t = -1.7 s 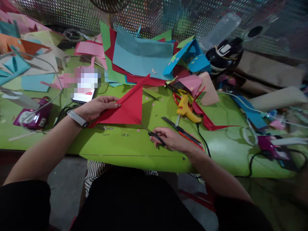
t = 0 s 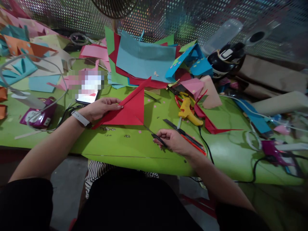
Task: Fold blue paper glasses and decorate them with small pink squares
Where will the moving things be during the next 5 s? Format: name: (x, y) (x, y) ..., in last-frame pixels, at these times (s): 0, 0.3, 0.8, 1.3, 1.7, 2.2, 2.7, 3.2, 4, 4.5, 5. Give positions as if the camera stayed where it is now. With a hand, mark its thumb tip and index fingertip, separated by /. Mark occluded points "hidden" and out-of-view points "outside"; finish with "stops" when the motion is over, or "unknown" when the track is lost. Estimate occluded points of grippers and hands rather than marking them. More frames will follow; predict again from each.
folded red paper: (129, 109) (130, 110) (131, 111) (131, 111) (133, 113) (133, 114) (133, 115) (133, 114) (128, 108) (128, 109) (131, 117)
black scissors: (153, 134) (151, 133) (148, 130) (148, 131) (148, 131) (147, 131) (145, 130) (145, 130) (147, 127) (164, 102) (164, 104)
left hand: (122, 108)/(123, 105) (123, 109)/(123, 106) (124, 110)/(124, 107) (124, 111)/(124, 108) (125, 112)/(126, 110) (126, 113)/(126, 112) (126, 114)/(125, 114) (126, 114)/(125, 115) (122, 108)/(122, 107) (120, 108)/(122, 103) (128, 115)/(129, 111)
right hand: (150, 143)/(157, 142) (150, 143)/(156, 142) (145, 138)/(151, 138) (146, 139)/(152, 139) (144, 138)/(150, 138) (142, 139)/(150, 138) (141, 138)/(148, 138) (140, 137)/(147, 138) (144, 135)/(150, 136) (165, 107)/(170, 107) (155, 119)/(142, 114)

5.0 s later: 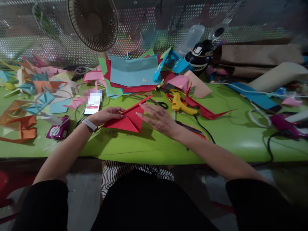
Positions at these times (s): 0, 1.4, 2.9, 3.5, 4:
folded red paper: (128, 118) (131, 124) stops
left hand: (125, 117)/(127, 114) (126, 117)/(128, 116) (139, 138)/(131, 130) stops
right hand: (150, 117)/(137, 115) (136, 122)/(139, 122) (134, 118)/(138, 120) stops

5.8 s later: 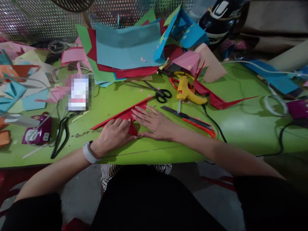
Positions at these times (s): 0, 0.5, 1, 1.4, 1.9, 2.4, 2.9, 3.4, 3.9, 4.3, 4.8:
folded red paper: (128, 117) (129, 116) (129, 116) (130, 114) (131, 114) (132, 114) (133, 115) (134, 114) (134, 115) (133, 117) (129, 120)
left hand: (138, 137)/(130, 123) (137, 136)/(129, 123) (137, 136)/(130, 122) (136, 136)/(133, 120) (137, 139)/(134, 122) (136, 139)/(135, 121) (136, 139)/(132, 124) (136, 140)/(134, 124) (141, 123)/(131, 130) (138, 122)/(129, 131) (125, 124)/(123, 114)
right hand: (138, 136)/(131, 118) (138, 135)/(130, 117) (139, 136)/(130, 118) (138, 135)/(131, 118) (138, 135)/(130, 117) (147, 111)/(146, 108) (137, 121)/(146, 119) stops

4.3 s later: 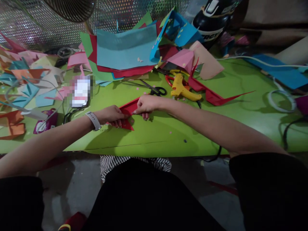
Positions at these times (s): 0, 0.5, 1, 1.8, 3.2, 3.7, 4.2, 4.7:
folded red paper: (128, 112) (124, 115) (125, 117) (121, 117) (120, 114) (120, 113) (121, 113) (123, 111)
left hand: (132, 117)/(123, 125) (118, 118)/(119, 110) (121, 130)/(123, 112) (120, 130)/(122, 112) (114, 123)/(121, 114) (119, 131)/(122, 121) (114, 128)/(120, 120) (113, 122)/(120, 117)
right hand: (131, 117)/(140, 115) (132, 116)/(141, 114) (131, 128)/(141, 127) (122, 119)/(125, 116) (123, 122)/(121, 117) (125, 119)/(122, 114) (131, 123)/(129, 118) (131, 123)/(128, 118)

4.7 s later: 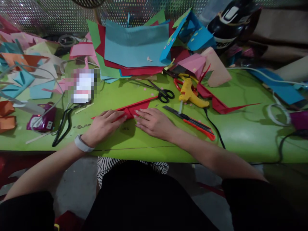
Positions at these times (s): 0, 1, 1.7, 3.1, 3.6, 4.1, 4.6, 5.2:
folded red paper: (129, 111) (129, 111) (129, 110) (125, 114) stops
left hand: (119, 122)/(126, 117) (125, 135)/(129, 120) (123, 133)/(130, 120) (119, 137)/(124, 123) (120, 138)/(124, 123) (119, 138)/(125, 124) (125, 122)/(115, 132) (128, 123)/(114, 134)
right hand: (137, 125)/(133, 119) (137, 124)/(133, 117) (137, 124)/(133, 117) (131, 129)/(130, 120) (125, 122)/(132, 122) (131, 121)/(139, 121) (128, 124)/(138, 122) (128, 124)/(138, 121)

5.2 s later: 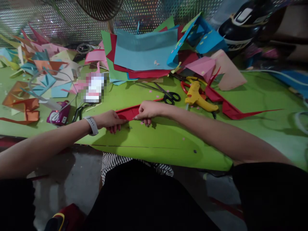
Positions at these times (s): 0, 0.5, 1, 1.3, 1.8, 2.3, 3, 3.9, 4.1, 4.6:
folded red paper: (130, 113) (123, 117) (127, 109) (126, 98) (136, 101) (124, 100) (134, 112) (135, 115) (133, 116) (130, 120)
left hand: (131, 122)/(118, 131) (112, 127)/(101, 137) (121, 124)/(118, 136) (130, 107)/(133, 103) (135, 97)/(135, 95) (125, 91)/(120, 88) (132, 99)/(130, 100) (132, 121)/(135, 113) (129, 121)/(130, 116) (125, 122)/(134, 119)
right hand: (131, 123)/(142, 121) (131, 118)/(140, 119) (134, 104)/(134, 105) (141, 100)/(140, 102) (137, 97)/(144, 105) (127, 115)/(134, 122) (146, 125)/(139, 126) (148, 121)/(141, 115) (143, 119)/(137, 119) (143, 116)/(137, 115)

